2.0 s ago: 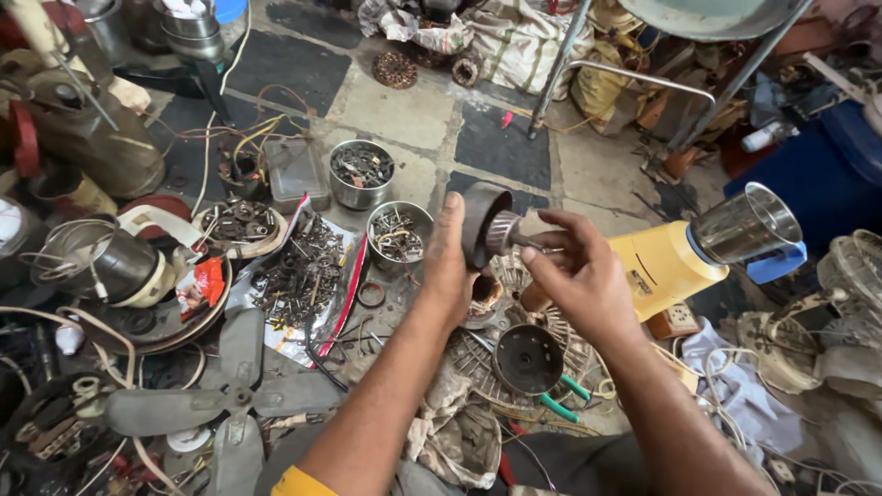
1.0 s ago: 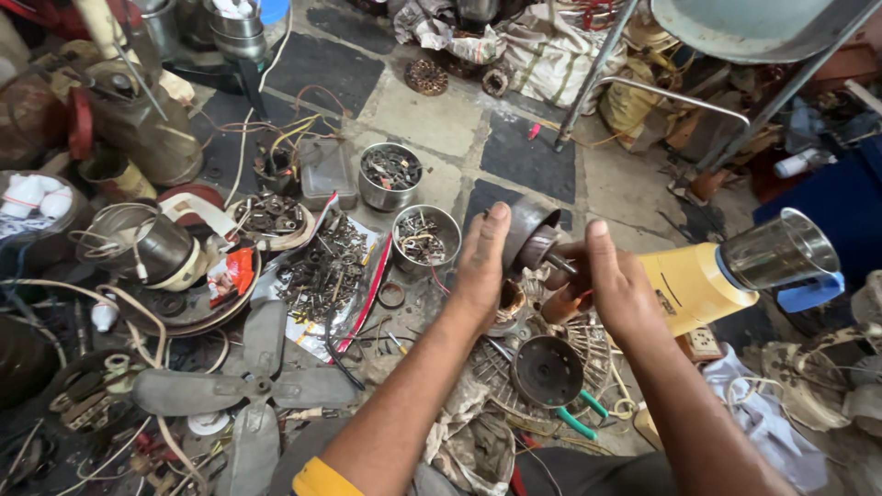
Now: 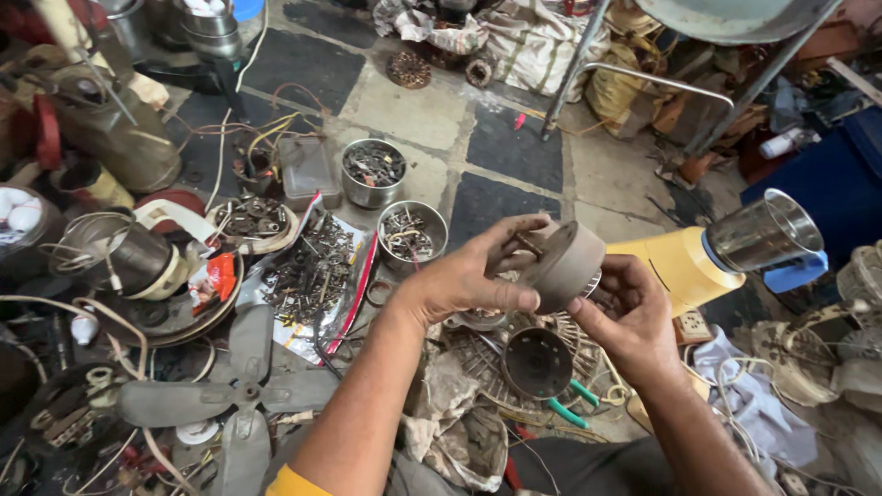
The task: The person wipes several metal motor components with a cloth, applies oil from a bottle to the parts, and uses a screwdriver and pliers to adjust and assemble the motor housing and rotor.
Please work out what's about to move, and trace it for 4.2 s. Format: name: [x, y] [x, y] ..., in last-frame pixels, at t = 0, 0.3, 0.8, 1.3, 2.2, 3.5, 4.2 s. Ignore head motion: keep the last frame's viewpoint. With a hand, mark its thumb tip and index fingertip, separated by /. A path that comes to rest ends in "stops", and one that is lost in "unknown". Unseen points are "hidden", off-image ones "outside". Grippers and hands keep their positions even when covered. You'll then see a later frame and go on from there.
motor rotor with shaft and grey end cover: [565, 266] [578, 265] [564, 257] [555, 255] [642, 337] [598, 323] [598, 323]
dirty beige cloth: [455, 424] [455, 424] [455, 424] [455, 424] [501, 413] [632, 457] [663, 473]
left hand: [525, 289]/[535, 225] [515, 251]/[518, 221] [555, 272]/[550, 220] [540, 260]/[545, 222] [466, 379]/[441, 359] [559, 364]/[539, 363] [647, 358]/[621, 356]
right hand: [575, 303]/[589, 264] [586, 298]/[601, 265] [561, 301]/[593, 264] [620, 256]/[566, 288] [664, 338]/[646, 324] [595, 415]/[581, 394] [583, 395]/[567, 381]

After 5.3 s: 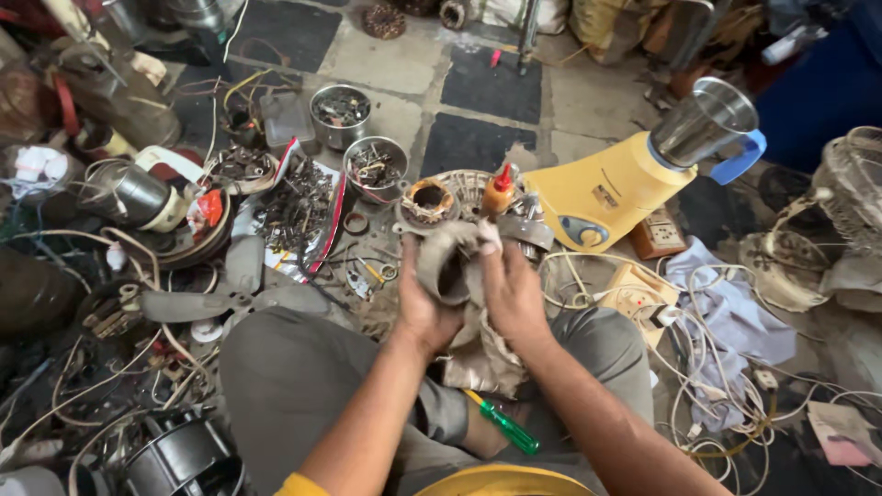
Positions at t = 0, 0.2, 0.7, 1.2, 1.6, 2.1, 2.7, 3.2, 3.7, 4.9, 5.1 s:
cup-shaped metal motor housing: [446, 265] [423, 242] [424, 238] [420, 231] [401, 226] [411, 247] [402, 227] [407, 242] [398, 222] [414, 229] [316, 198]
dirty beige cloth: [475, 324] [511, 285] [432, 252] [429, 293] [459, 277] [393, 280] [415, 271] [390, 286] [417, 286] [411, 279] [410, 287]
left hand: [403, 233]/[459, 221] [380, 224]/[442, 213] [401, 213]/[440, 210] [427, 247]/[414, 195] [351, 201]/[399, 190] [391, 226]/[429, 217] [372, 202]/[411, 200] [387, 213]/[419, 209] [383, 230]/[399, 198] [399, 228]/[411, 203] [307, 201]/[328, 177]
right hand: [502, 257]/[505, 248] [550, 246]/[553, 230] [437, 286]/[419, 220] [441, 273]/[426, 252] [514, 238]/[502, 224] [422, 257]/[403, 229] [475, 244]/[464, 234] [440, 280]/[421, 233] [451, 259]/[435, 259] [435, 266]/[424, 263] [420, 288]/[417, 284]

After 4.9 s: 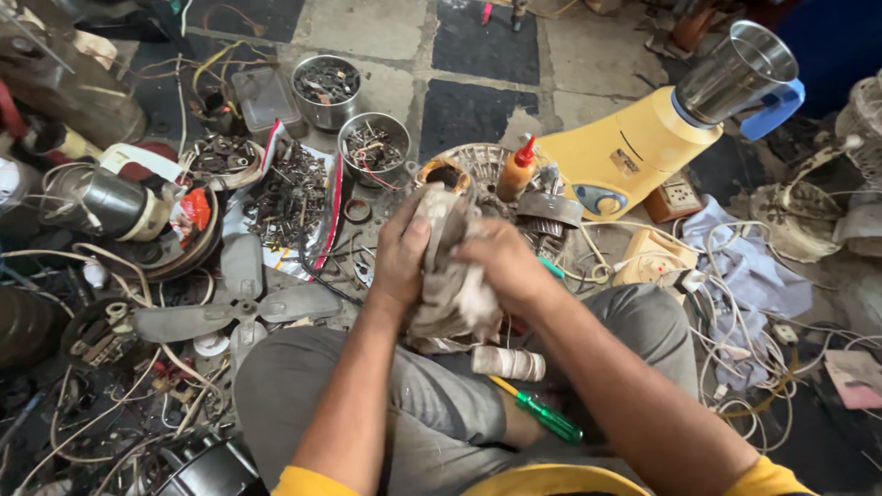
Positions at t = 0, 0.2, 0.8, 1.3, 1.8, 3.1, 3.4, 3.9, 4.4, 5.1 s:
cup-shaped metal motor housing: [440, 223] [332, 200] [393, 196] [339, 198] [302, 186] [235, 205] [226, 205] [244, 191] [314, 197] [315, 200]
dirty beige cloth: [455, 287] [449, 292] [453, 305] [453, 305] [453, 305] [396, 282] [425, 296] [455, 308] [493, 317] [493, 317]
small yellow screwdriver: hidden hidden hidden hidden hidden hidden hidden [416, 282] [398, 258] [365, 215]
left hand: [424, 224]/[431, 194] [321, 203]/[339, 172] [336, 185]/[378, 163] [301, 199]/[316, 172] [242, 193]/[267, 158] [169, 222]/[191, 184] [162, 222]/[184, 187] [183, 204]/[219, 170] [272, 187]/[302, 168] [274, 187]/[310, 176]
right hand: [461, 260]/[449, 257] [445, 284]/[439, 279] [541, 311]/[535, 295] [543, 426]/[533, 393] [509, 306]/[522, 296] [422, 341]/[397, 283] [442, 337]/[434, 309] [497, 317]/[493, 323] [424, 317]/[429, 315] [375, 248]/[357, 214]

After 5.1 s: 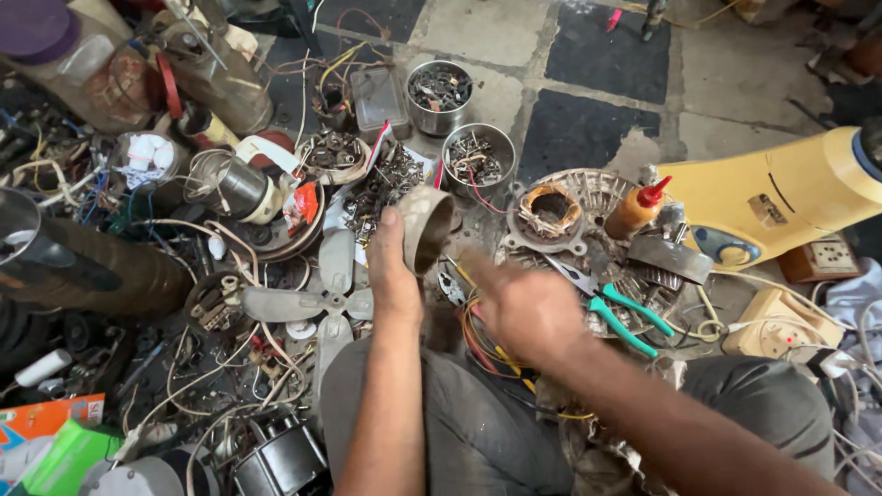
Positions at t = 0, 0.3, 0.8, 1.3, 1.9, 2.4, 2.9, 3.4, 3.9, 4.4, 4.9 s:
small yellow screwdriver: [474, 252] [461, 230] [482, 226] [465, 233] [444, 290] [436, 303] [439, 286] [473, 261] [442, 296] [477, 276] [477, 268]
left hand: [389, 215]/[421, 202] [391, 217]/[422, 206] [391, 220]/[423, 198] [360, 214]/[398, 194] [375, 224]/[408, 199] [364, 223]/[400, 193] [382, 228]/[415, 199] [396, 228]/[429, 198] [395, 229]/[425, 199] [407, 229]/[429, 199] [397, 232]/[424, 198]
right hand: [479, 286]/[465, 247] [479, 262]/[470, 229] [485, 259]/[479, 234] [478, 274]/[471, 241] [465, 300]/[448, 272] [461, 304]/[437, 281] [458, 298]/[442, 274] [472, 288]/[467, 258] [469, 300]/[451, 281] [488, 295]/[477, 263] [480, 290]/[467, 268]

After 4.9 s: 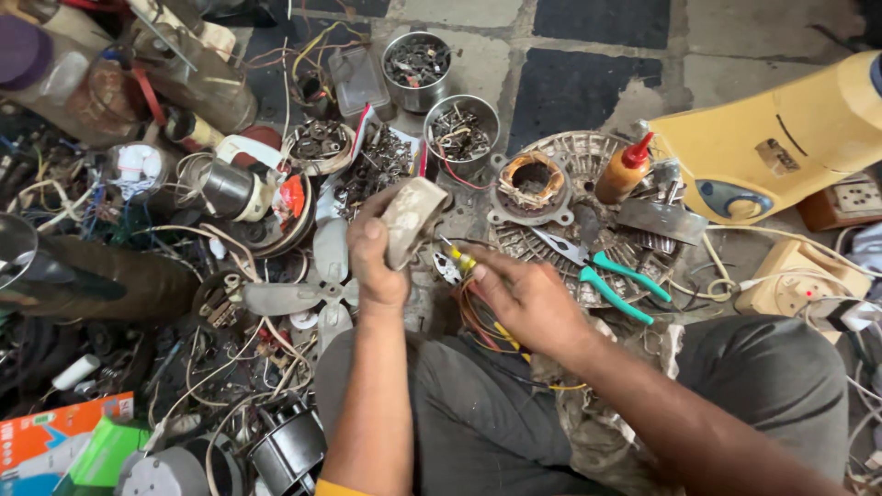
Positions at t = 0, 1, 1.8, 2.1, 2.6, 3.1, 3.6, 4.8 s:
cup-shaped metal motor housing: [413, 220] [427, 210] [427, 203] [428, 206] [424, 211] [430, 207] [418, 208] [396, 171]
small yellow screwdriver: [462, 258] [436, 261] [464, 218] [434, 257] [425, 262] [432, 246] hidden [477, 288]
left hand: [377, 228]/[407, 188] [382, 194]/[420, 180] [393, 194]/[415, 186] [396, 200]/[419, 195] [387, 204]/[416, 196] [411, 198]/[428, 191] [396, 193]/[408, 194] [429, 178]/[377, 152]
right hand: [467, 280]/[456, 258] [456, 273]/[438, 257] [461, 241]/[465, 229] [451, 263]/[461, 284] [451, 265]/[449, 273] [447, 255]/[445, 258] [442, 255]/[446, 244] [475, 296]/[476, 285]

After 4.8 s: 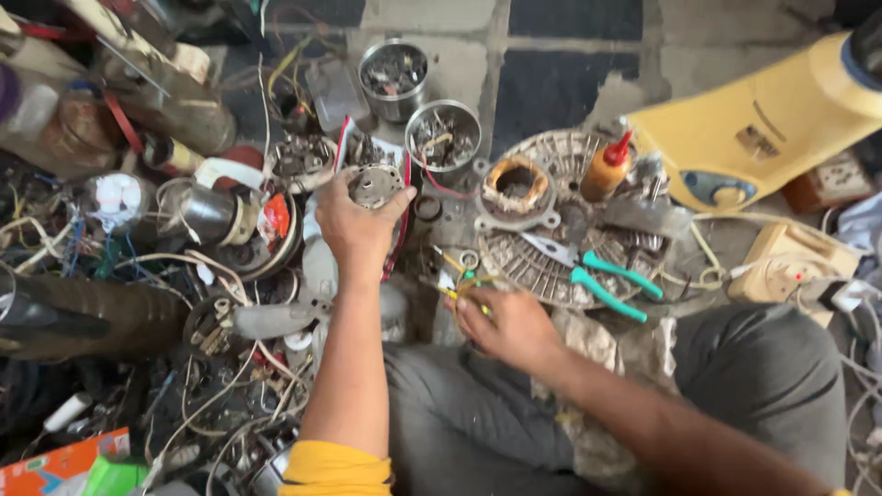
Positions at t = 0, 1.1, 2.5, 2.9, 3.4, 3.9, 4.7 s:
cup-shaped metal motor housing: [373, 189] [353, 211] [474, 247] [476, 241] [378, 217] [419, 219] [461, 213]
dirty beige cloth: [609, 386] [609, 386] [507, 357] [523, 343] [525, 408] stops
left hand: [408, 193]/[353, 171] [293, 206]/[341, 179] [439, 237]/[481, 215] [460, 258]/[459, 209] [322, 221]/[379, 190] [418, 229]/[386, 182] [487, 247]/[405, 183]
right hand: [464, 309]/[464, 297] [421, 253]/[407, 212] [510, 308]/[477, 243] [485, 293]/[482, 263] [552, 344]/[522, 324] [490, 250]/[483, 214] [498, 237]/[503, 194]

